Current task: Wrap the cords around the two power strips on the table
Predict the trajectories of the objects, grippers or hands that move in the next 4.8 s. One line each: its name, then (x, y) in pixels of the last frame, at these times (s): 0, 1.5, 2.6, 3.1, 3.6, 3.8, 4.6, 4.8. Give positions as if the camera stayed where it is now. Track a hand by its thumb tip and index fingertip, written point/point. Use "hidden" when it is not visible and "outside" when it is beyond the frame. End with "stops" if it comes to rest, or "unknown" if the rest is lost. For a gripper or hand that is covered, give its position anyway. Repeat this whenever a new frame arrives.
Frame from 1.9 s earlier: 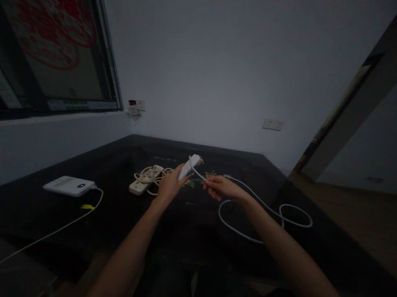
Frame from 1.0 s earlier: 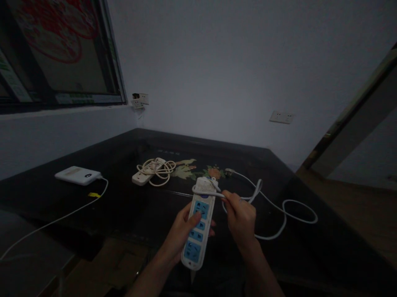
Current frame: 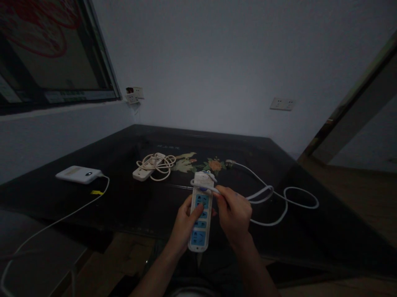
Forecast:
white power strip with blue sockets and cord: (201, 213) (199, 234) (208, 225) (194, 215) (192, 221) (192, 220) (194, 215) (195, 212)
left hand: (205, 203)/(204, 198) (195, 211)/(213, 221) (211, 235)/(212, 227) (202, 215)/(202, 206) (203, 215)/(203, 209) (201, 214)/(202, 208) (202, 214)/(202, 203) (202, 212)/(202, 202)
right hand: (218, 192)/(212, 192) (228, 199)/(227, 213) (209, 193)/(212, 193) (202, 183)/(205, 187) (201, 188)/(202, 189) (200, 190)/(200, 187) (203, 189)/(202, 188) (203, 187)/(202, 185)

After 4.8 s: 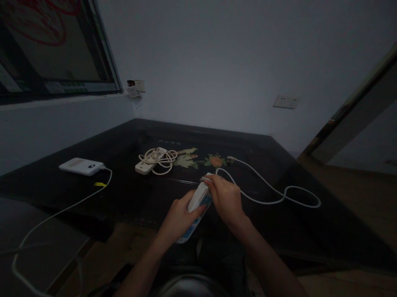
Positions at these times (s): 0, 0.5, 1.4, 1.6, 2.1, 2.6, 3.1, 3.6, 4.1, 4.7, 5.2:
white power strip with blue sockets and cord: (197, 205) (201, 207) (204, 208) (205, 207) (204, 210) (200, 213) (196, 216) (193, 233) (210, 236) (206, 214) (194, 205)
left hand: (204, 205)/(204, 195) (206, 218)/(207, 202) (209, 218)/(210, 200) (210, 218)/(210, 202) (210, 224)/(211, 206) (202, 221)/(209, 205) (191, 227)/(208, 213) (175, 260)/(208, 239) (205, 258)/(215, 231) (204, 232)/(211, 214) (199, 216)/(199, 201)
right hand: (206, 180)/(205, 179) (213, 177)/(211, 176) (216, 175)/(213, 177) (216, 173)/(214, 175) (215, 180)/(214, 178) (226, 192)/(225, 178) (231, 198)/(229, 204) (238, 206)/(237, 209) (210, 164)/(221, 167) (204, 171)/(216, 180) (218, 188)/(220, 198)

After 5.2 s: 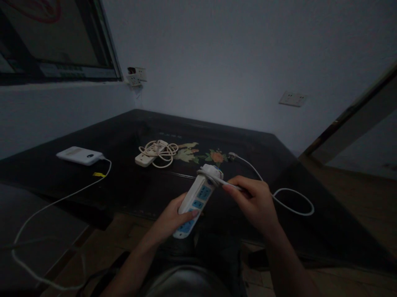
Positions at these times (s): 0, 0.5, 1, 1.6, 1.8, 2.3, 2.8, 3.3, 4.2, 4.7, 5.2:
white power strip with blue sockets and cord: (196, 200) (187, 202) (190, 207) (194, 211) (199, 217) (218, 228) (207, 219) (199, 201) (194, 211) (200, 224) (179, 223)
left hand: (200, 211)/(200, 197) (186, 209)/(195, 198) (184, 220)/(203, 208) (187, 228)/(206, 215) (194, 239)/(215, 224) (215, 248)/(222, 228) (207, 231)/(212, 215) (199, 213)/(202, 197) (191, 223)/(207, 210) (189, 239)/(213, 224) (165, 229)/(183, 250)
right hand: (223, 184)/(223, 195) (217, 183)/(214, 193) (220, 183)/(214, 192) (223, 176)/(222, 180) (227, 165)/(231, 172) (201, 167)/(210, 166) (198, 184)/(211, 185) (226, 184)/(226, 184) (222, 201)/(230, 214) (242, 219)/(234, 229) (235, 213)/(234, 222)

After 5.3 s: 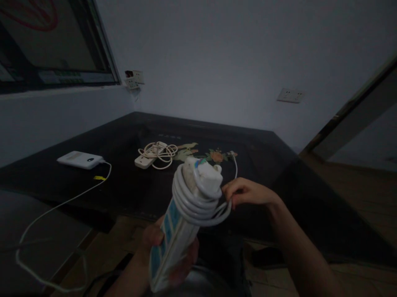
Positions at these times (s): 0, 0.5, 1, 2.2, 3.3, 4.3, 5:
white power strip with blue sockets and cord: (183, 224) (206, 234) (197, 218) (174, 191) (180, 205) (189, 208) (184, 206)
left hand: (162, 240)/(183, 256) (202, 253)/(212, 232) (203, 228)/(204, 196) (182, 206)/(165, 172) (179, 220)/(190, 200) (189, 233)/(193, 205) (185, 219)/(191, 198)
right hand: (230, 204)/(231, 210) (209, 182)/(212, 180) (200, 183)/(207, 187) (202, 199)/(199, 202) (227, 178)/(229, 184) (228, 185)/(223, 197) (217, 197)/(215, 201)

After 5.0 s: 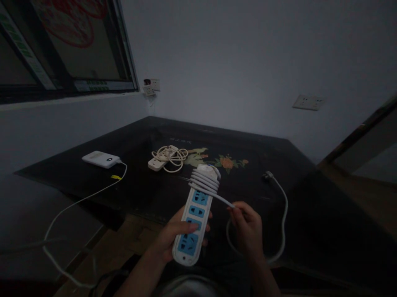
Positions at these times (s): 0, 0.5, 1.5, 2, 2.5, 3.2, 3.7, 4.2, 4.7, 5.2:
white power strip with blue sockets and cord: (197, 213) (197, 210) (195, 209) (193, 217) (197, 232) (195, 221) (190, 215) (180, 195) (168, 179) (173, 136)
left hand: (199, 227)/(204, 205) (200, 213)/(185, 184) (198, 214)/(184, 184) (189, 223)/(188, 185) (186, 247)/(201, 200) (196, 230)/(203, 201) (196, 217)/(190, 188) (184, 198)/(175, 174) (170, 184)/(152, 157) (175, 143)/(163, 115)
right hand: (231, 206)/(228, 211) (229, 198)/(225, 204) (228, 203)/(225, 207) (224, 207)/(224, 213) (207, 207)/(211, 206) (192, 183)/(193, 183) (192, 186)/(195, 186) (204, 191)/(207, 194) (206, 179)/(212, 187) (232, 130)/(231, 138)

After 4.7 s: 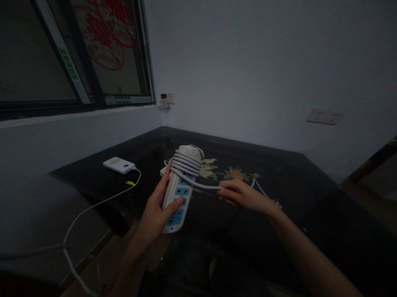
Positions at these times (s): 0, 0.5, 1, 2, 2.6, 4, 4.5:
white power strip with blue sockets and cord: (181, 189) (188, 149) (208, 114) (218, 133) (223, 149) (266, 232) (236, 208)
left hand: (183, 195)/(167, 167) (192, 155)/(181, 130) (213, 123)/(210, 97) (218, 134)/(230, 101) (227, 152)/(209, 119) (246, 247)/(260, 199) (240, 215)/(237, 187)
right hand: (217, 191)/(223, 200) (245, 145)/(243, 152) (282, 106)/(281, 109) (281, 133)/(278, 143) (335, 136)/(329, 142) unknown

